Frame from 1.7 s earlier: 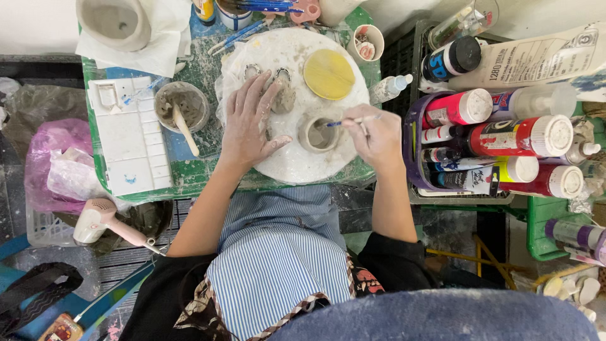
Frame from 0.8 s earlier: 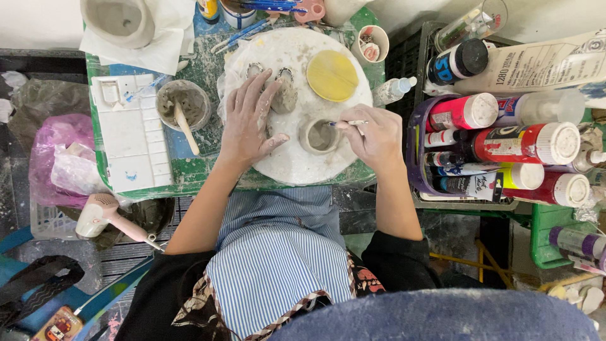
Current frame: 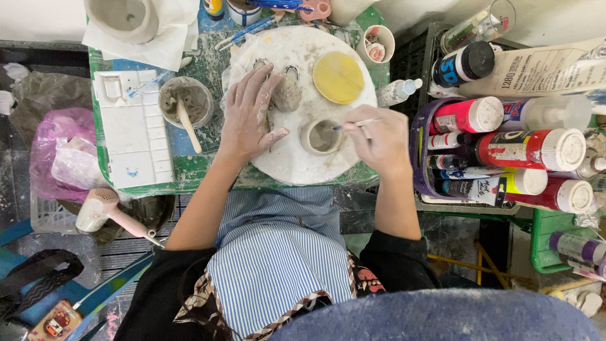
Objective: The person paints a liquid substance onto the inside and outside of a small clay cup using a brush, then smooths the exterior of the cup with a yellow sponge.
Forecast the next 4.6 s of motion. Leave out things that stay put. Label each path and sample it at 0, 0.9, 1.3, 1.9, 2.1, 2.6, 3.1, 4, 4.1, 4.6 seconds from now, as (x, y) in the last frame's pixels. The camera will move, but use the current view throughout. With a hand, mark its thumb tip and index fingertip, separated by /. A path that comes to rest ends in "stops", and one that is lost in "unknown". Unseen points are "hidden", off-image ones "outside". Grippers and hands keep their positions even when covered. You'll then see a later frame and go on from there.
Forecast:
thin dark blue and white paintbrush: (355, 124) (372, 118) (380, 116) (367, 124) (358, 127) (356, 125) (359, 125) (346, 116) (355, 116) (337, 98)
left hand: (293, 133)/(277, 74) (288, 122)/(270, 67) (290, 122)/(270, 66) (290, 120)/(271, 67) (289, 120)/(270, 66) (276, 128)/(271, 86) (275, 152)/(265, 97) (265, 144)/(259, 89) (266, 143)/(259, 88) (252, 148)/(251, 96)
right hand: (346, 122)/(353, 121) outside (379, 108)/(371, 113) (366, 117)/(363, 121) (351, 124)/(351, 124) (346, 121)/(348, 119) (348, 116)/(348, 116) (337, 115)/(333, 112) (345, 115)/(340, 112) (326, 100)/(326, 99)

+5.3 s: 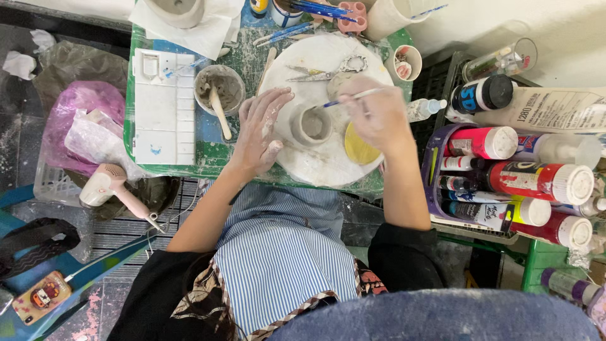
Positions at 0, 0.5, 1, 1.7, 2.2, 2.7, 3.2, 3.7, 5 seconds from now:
thin dark blue and white paintbrush: (350, 98) (351, 95) (364, 95) (334, 81) (333, 82) (335, 65) (348, 52) stops
left hand: (282, 141)/(288, 95) (300, 148)/(288, 91) (298, 154)/(283, 100) (299, 150)/(282, 96) (297, 147)/(274, 92) (293, 144)/(272, 92) (295, 145)/(274, 93) (296, 143)/(279, 99) (294, 133)/(280, 91)
right hand: (347, 98)/(345, 99) (346, 95)/(344, 92) (360, 91)/(354, 91) (321, 81)/(336, 79) (322, 80)/(341, 86) (327, 59)/(337, 59) (339, 46)/(348, 46) (342, 35)/(350, 36) (342, 40)/(347, 37)

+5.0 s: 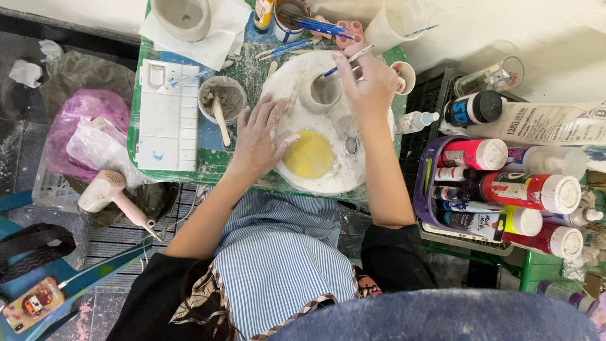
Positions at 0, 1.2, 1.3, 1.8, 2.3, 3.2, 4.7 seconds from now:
thin dark blue and white paintbrush: (345, 62) (392, 67) (380, 66) (374, 68) (375, 67) (434, 4) (417, 71)
left hand: (295, 140)/(283, 100) (303, 136)/(288, 93) (303, 137)/(288, 94) (303, 137)/(289, 93) (301, 135)/(289, 90) (303, 139)/(294, 95) (293, 123)/(285, 79)
right hand: (342, 54)/(347, 51) (390, 50)/(393, 57) (377, 57)/(384, 58) (372, 56)/(380, 59) (374, 57)/(380, 58) outside (413, 62)/(410, 65)

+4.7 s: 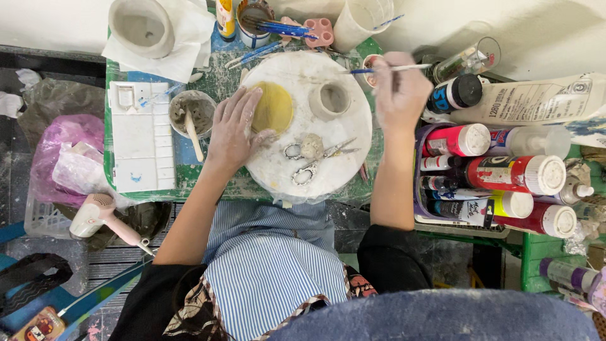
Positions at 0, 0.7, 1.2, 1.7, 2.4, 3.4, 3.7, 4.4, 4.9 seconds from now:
thin dark blue and white paintbrush: (386, 69) (359, 84) (375, 90) (378, 95) (386, 87) (324, 135) (309, 131) stops
lump of gray clay: (312, 146) (312, 146) (312, 146) (312, 146) (312, 146) (269, 125) (261, 119) (262, 114) (262, 114)
left hand: (271, 134)/(256, 90) (270, 125)/(251, 82) (270, 127)/(250, 83) (270, 129)/(249, 87) (276, 136)/(268, 98) (274, 138)/(257, 119) (267, 143)/(249, 101) (214, 148)/(213, 137) (236, 56)/(234, 58)
right hand: (380, 61)/(378, 64) (351, 81)/(356, 81) (374, 85)/(371, 84) (377, 84)/(375, 87) (389, 76)/(385, 80) (321, 159)/(321, 136) (308, 172)/(303, 150) (346, 151)/(346, 141) (337, 140)/(334, 128)

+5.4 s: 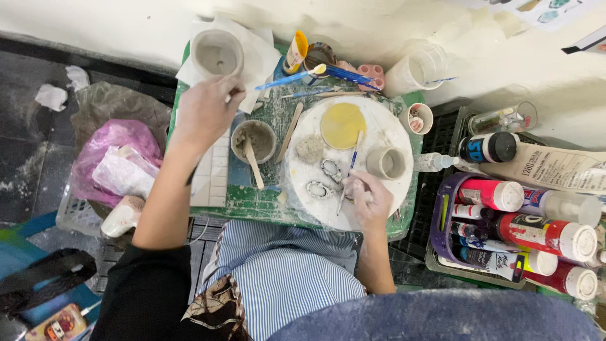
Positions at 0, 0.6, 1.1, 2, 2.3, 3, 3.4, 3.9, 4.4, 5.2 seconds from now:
light blue paintbrush with cream end: (284, 81) (426, 146) (456, 83) (408, 203) (417, 196) (417, 193) (431, 204) (395, 223) (393, 226) (388, 217)
round white turntable: (349, 162) (349, 162) (350, 166) (350, 168) (350, 168) (349, 169) (350, 168) (352, 168) (356, 172) (357, 173)
small gray clay cup: (386, 163) (386, 163) (386, 163) (386, 163) (386, 163) (386, 163) (386, 163) (386, 163) (386, 163) (357, 207)
left hand: (244, 98)/(239, 93) (274, 193)/(273, 174) (328, 214)/(333, 194) (353, 204)/(354, 170) (353, 203)/(354, 170) (350, 202)/(352, 169) (345, 197)/(351, 167) (345, 214)/(346, 183) (351, 234)/(352, 184) (350, 233)/(360, 185)
right hand: (356, 182)/(353, 170) (436, 156)/(436, 154) (465, 86)/(469, 85) (417, 210)/(419, 209) (429, 206)/(430, 204) (426, 203)/(430, 201) (452, 207)/(448, 206) (403, 234)/(406, 232) (406, 234)/(408, 233) (408, 225)/(404, 222)

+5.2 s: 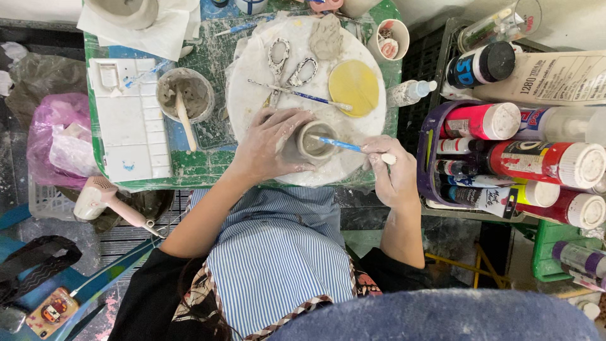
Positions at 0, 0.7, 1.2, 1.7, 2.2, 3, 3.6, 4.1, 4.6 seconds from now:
light blue paintbrush with cream end: (350, 147) (351, 147) (371, 158) (343, 164) (413, 78) (350, 109) (330, 108) (323, 129) (331, 118)
small gray clay cup: (316, 141) (317, 141) (317, 139) (313, 142) (291, 126) (283, 112) stops
left hand: (310, 171)/(309, 113) (310, 171)/(308, 111) (310, 170)/(308, 112) (303, 168)/(310, 112) (306, 161)/(277, 97) (300, 140)/(269, 84) (299, 142)/(279, 89) (299, 140)/(272, 82) (299, 138)/(270, 81)
right hand: (373, 152)/(368, 149) (369, 152)/(365, 148) (393, 156)/(390, 154) (358, 171)/(358, 166) (442, 96)/(428, 101) (384, 116)/(379, 111) (357, 111)/(353, 107) (344, 127)/(340, 124) (356, 117)/(351, 114)

